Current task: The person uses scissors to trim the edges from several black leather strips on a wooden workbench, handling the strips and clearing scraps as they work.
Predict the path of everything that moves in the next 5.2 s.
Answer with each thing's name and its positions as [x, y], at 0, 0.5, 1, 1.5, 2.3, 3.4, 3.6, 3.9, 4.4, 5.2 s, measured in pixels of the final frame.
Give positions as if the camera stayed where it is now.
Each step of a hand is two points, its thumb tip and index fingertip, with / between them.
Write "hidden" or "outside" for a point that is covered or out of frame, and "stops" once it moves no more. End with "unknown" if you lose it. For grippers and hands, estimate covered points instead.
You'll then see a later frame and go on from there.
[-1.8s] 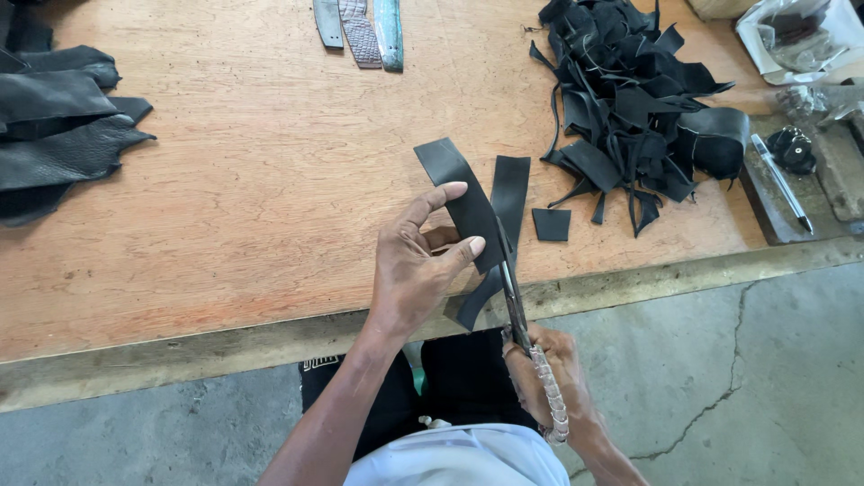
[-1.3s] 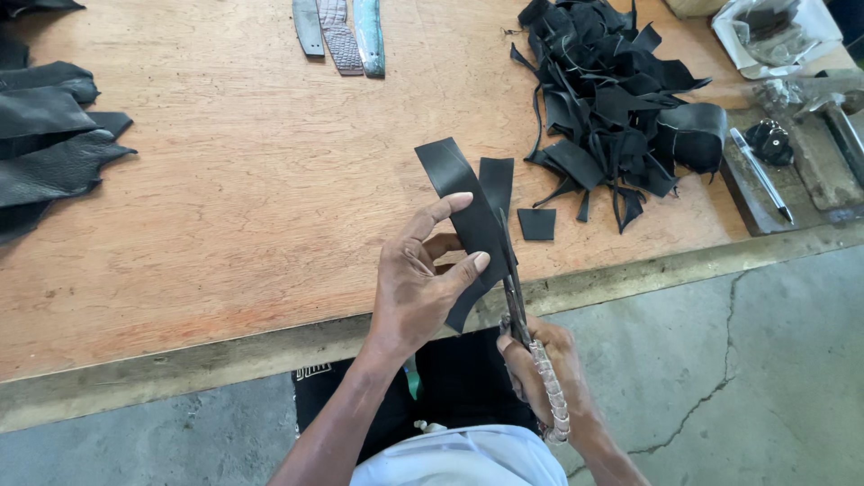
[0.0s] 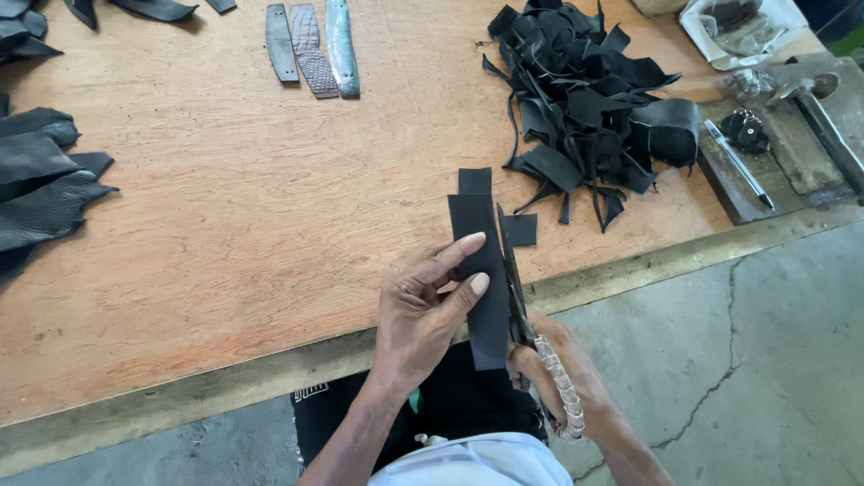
large scissors with wrapped handles: [522, 313] [516, 308] [514, 308] [523, 302] [643, 222] [516, 331] stops
black leather strip: [483, 279] [480, 284] [475, 286] [492, 294] [512, 293] [454, 202] [452, 205] stops
left hand: [485, 283]/[481, 238] [483, 287]/[478, 236] [480, 287]/[468, 227] [494, 300]/[487, 238] [481, 338]/[469, 311] [473, 264]/[446, 190] [475, 262]/[447, 192] [475, 260]/[444, 192] [471, 255]/[440, 188] [468, 256]/[441, 189]
right hand: [510, 348]/[511, 351] [506, 334]/[506, 345] [501, 331]/[505, 355] [518, 323]/[511, 335] [566, 270]/[585, 263] [504, 362]/[513, 372] [498, 356]/[511, 372] stops

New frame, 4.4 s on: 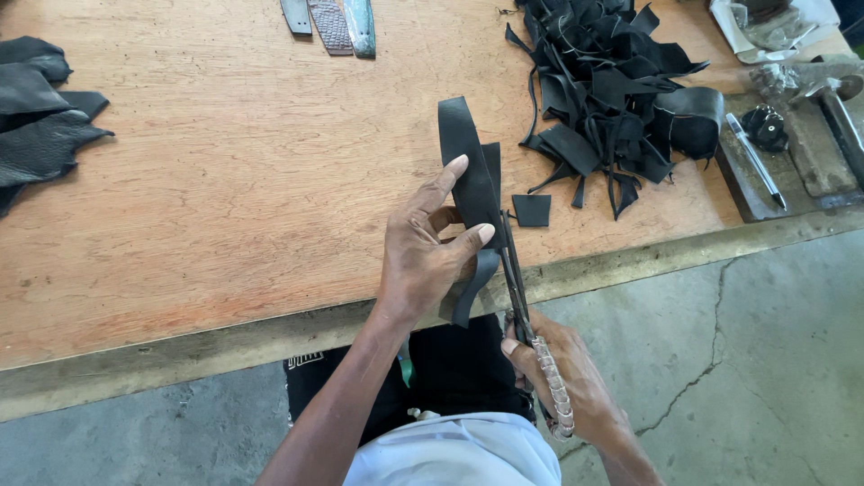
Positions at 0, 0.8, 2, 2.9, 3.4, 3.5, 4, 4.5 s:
black leather strip: [468, 173] [468, 175] [472, 171] [494, 183] [491, 183] [489, 188] [500, 198] [505, 204]
left hand: [491, 233]/[463, 159] [486, 234]/[464, 160] [490, 232]/[467, 158] [508, 251]/[488, 166] [507, 249]/[487, 171] [496, 226]/[481, 169] [504, 239]/[490, 179] [507, 244]/[495, 183]

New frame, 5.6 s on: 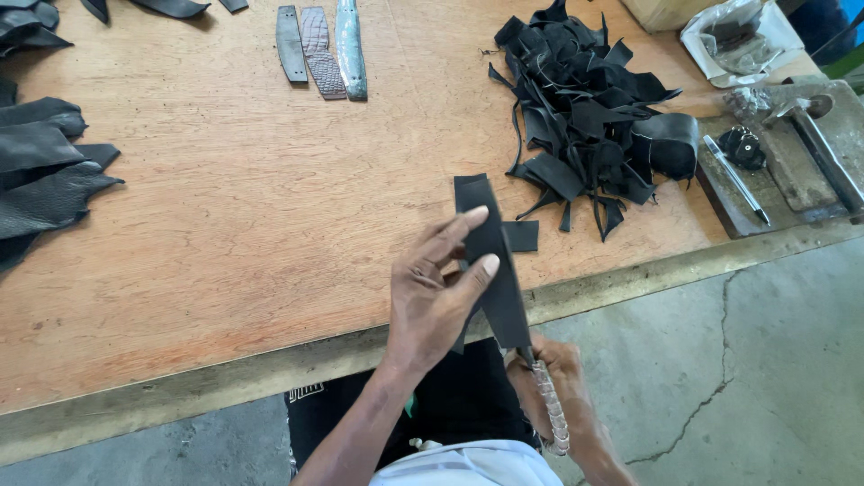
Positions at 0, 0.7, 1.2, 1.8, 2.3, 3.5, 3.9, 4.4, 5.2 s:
large scissors with wrapped handles: [525, 337] [527, 332] [526, 333] [534, 324] [537, 259] [569, 202] [561, 187] [620, 220] [524, 333]
black leather strip: [491, 263] [498, 278] [501, 278] [514, 288] [523, 242] hidden hidden hidden hidden
wavy black leather strip: [464, 265] [464, 265] [464, 265] [464, 265] [464, 265] [464, 265] [464, 265] [464, 265] [410, 221]
small square black leather offcut: [520, 236] [520, 236] [520, 236] [520, 236] hidden [509, 236] [530, 231] [559, 225] [559, 225]
left hand: [496, 264]/[486, 211] [502, 274]/[495, 222] [507, 277]/[496, 220] [516, 289]/[507, 225] [528, 243]/[523, 174] [487, 240]/[444, 197] [465, 215]/[456, 190] [477, 284]/[440, 271] [432, 239]/[427, 244]
right hand: [508, 361]/[514, 371] [504, 349]/[511, 356] [505, 352]/[513, 360] [507, 348]/[513, 351] [522, 284]/[513, 295] [544, 226]/[546, 245] [534, 200]/[525, 210] [583, 224]/[578, 256] [505, 355]/[511, 374]

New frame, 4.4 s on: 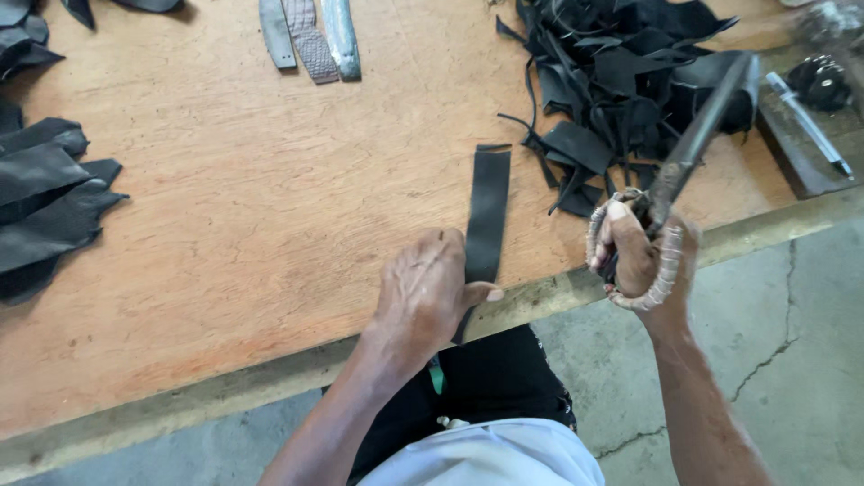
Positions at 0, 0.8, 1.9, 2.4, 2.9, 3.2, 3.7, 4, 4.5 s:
large scissors with wrapped handles: [661, 196] [550, 319] [550, 316] [547, 316] [559, 314] [560, 347] [547, 343] [535, 346] [532, 326]
wavy black leather strip: [483, 243] [419, 206] [436, 246] [435, 211] [434, 178] [468, 197] [460, 191] [452, 190] [452, 194]
left hand: [494, 271]/[454, 258] [441, 226]/[438, 230] [507, 246]/[489, 218] [484, 229]/[481, 222] [477, 225]/[462, 188] [470, 237]/[446, 186] [475, 242]/[467, 196] [487, 263]/[464, 198] [493, 263]/[468, 202]
right hand: [616, 202]/[610, 239] [529, 343]/[537, 361] [532, 334]/[549, 352] [524, 331]/[535, 359] [533, 336]/[547, 362] [539, 366]/[553, 387] [526, 361]/[539, 383] [519, 366]/[528, 375] [507, 346]/[527, 366]

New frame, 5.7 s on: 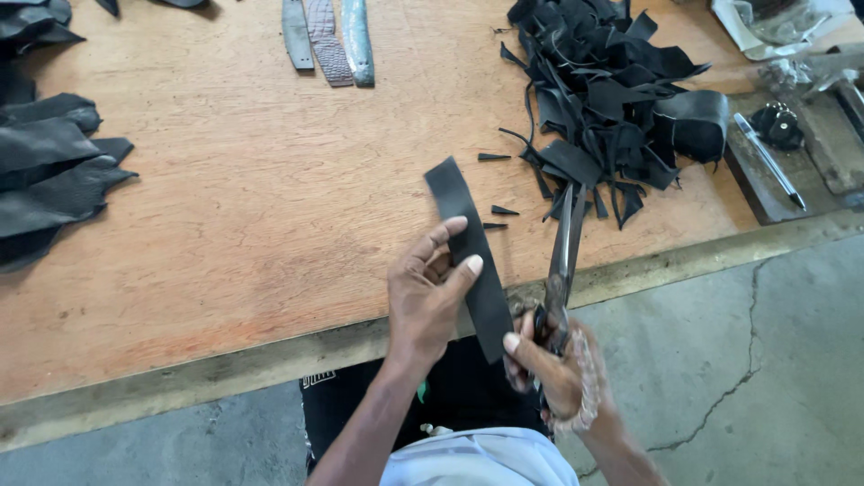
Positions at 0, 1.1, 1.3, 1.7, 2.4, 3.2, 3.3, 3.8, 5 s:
large scissors with wrapped handles: [556, 300] [527, 320] [526, 319] [527, 318] [536, 304] [642, 222] [642, 233] [619, 268] [518, 363]
wavy black leather strip: [474, 257] [491, 307] [490, 306] [489, 307] [500, 308] [484, 280] [467, 255] [466, 257] [429, 222]
left hand: [480, 262]/[464, 220] [495, 277]/[486, 232] [495, 277]/[484, 231] [492, 276]/[482, 230] [508, 285]/[505, 235] [450, 292]/[453, 240] [405, 251]/[392, 212] [443, 330]/[446, 319] [462, 282]/[445, 238]
right hand: [509, 335]/[521, 342] [517, 348]/[522, 354] [512, 341]/[523, 358] [526, 339]/[524, 358] [525, 329]/[527, 341] [576, 260]/[591, 262] [578, 260]/[594, 259] [555, 299]/[573, 303] [502, 387]/[513, 394]

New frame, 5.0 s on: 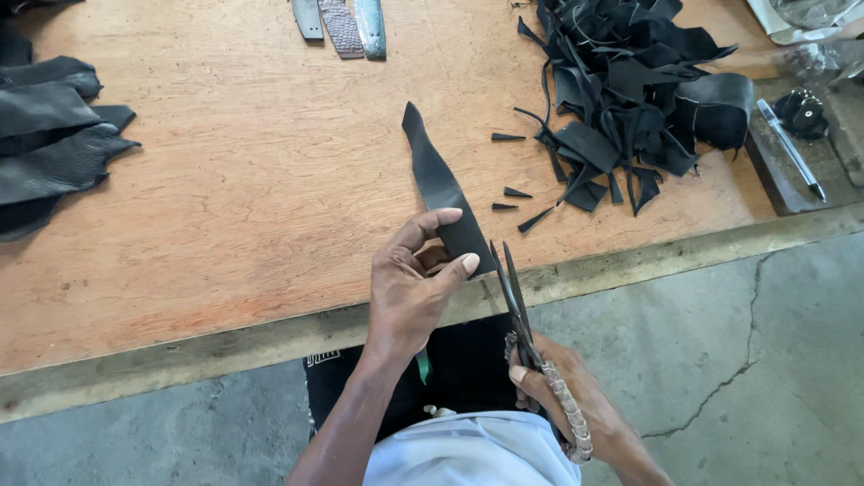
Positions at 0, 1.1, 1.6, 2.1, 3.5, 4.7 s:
large scissors with wrapped handles: [527, 344] [606, 168] [619, 214] [527, 324] [525, 316] [524, 311]
wavy black leather strip: [444, 196] [525, 289] [480, 225] [465, 179] [464, 175] [471, 183]
left hand: [476, 260]/[460, 214] [511, 374]/[475, 273] [489, 296]/[481, 228] [486, 240]/[461, 172] [484, 238]/[462, 169] [492, 255]/[469, 181]
right hand: [509, 368]/[520, 375] [545, 220]/[571, 219] [581, 245]/[577, 269] [512, 346]/[523, 348] [515, 335]/[523, 355] [513, 331]/[522, 349]

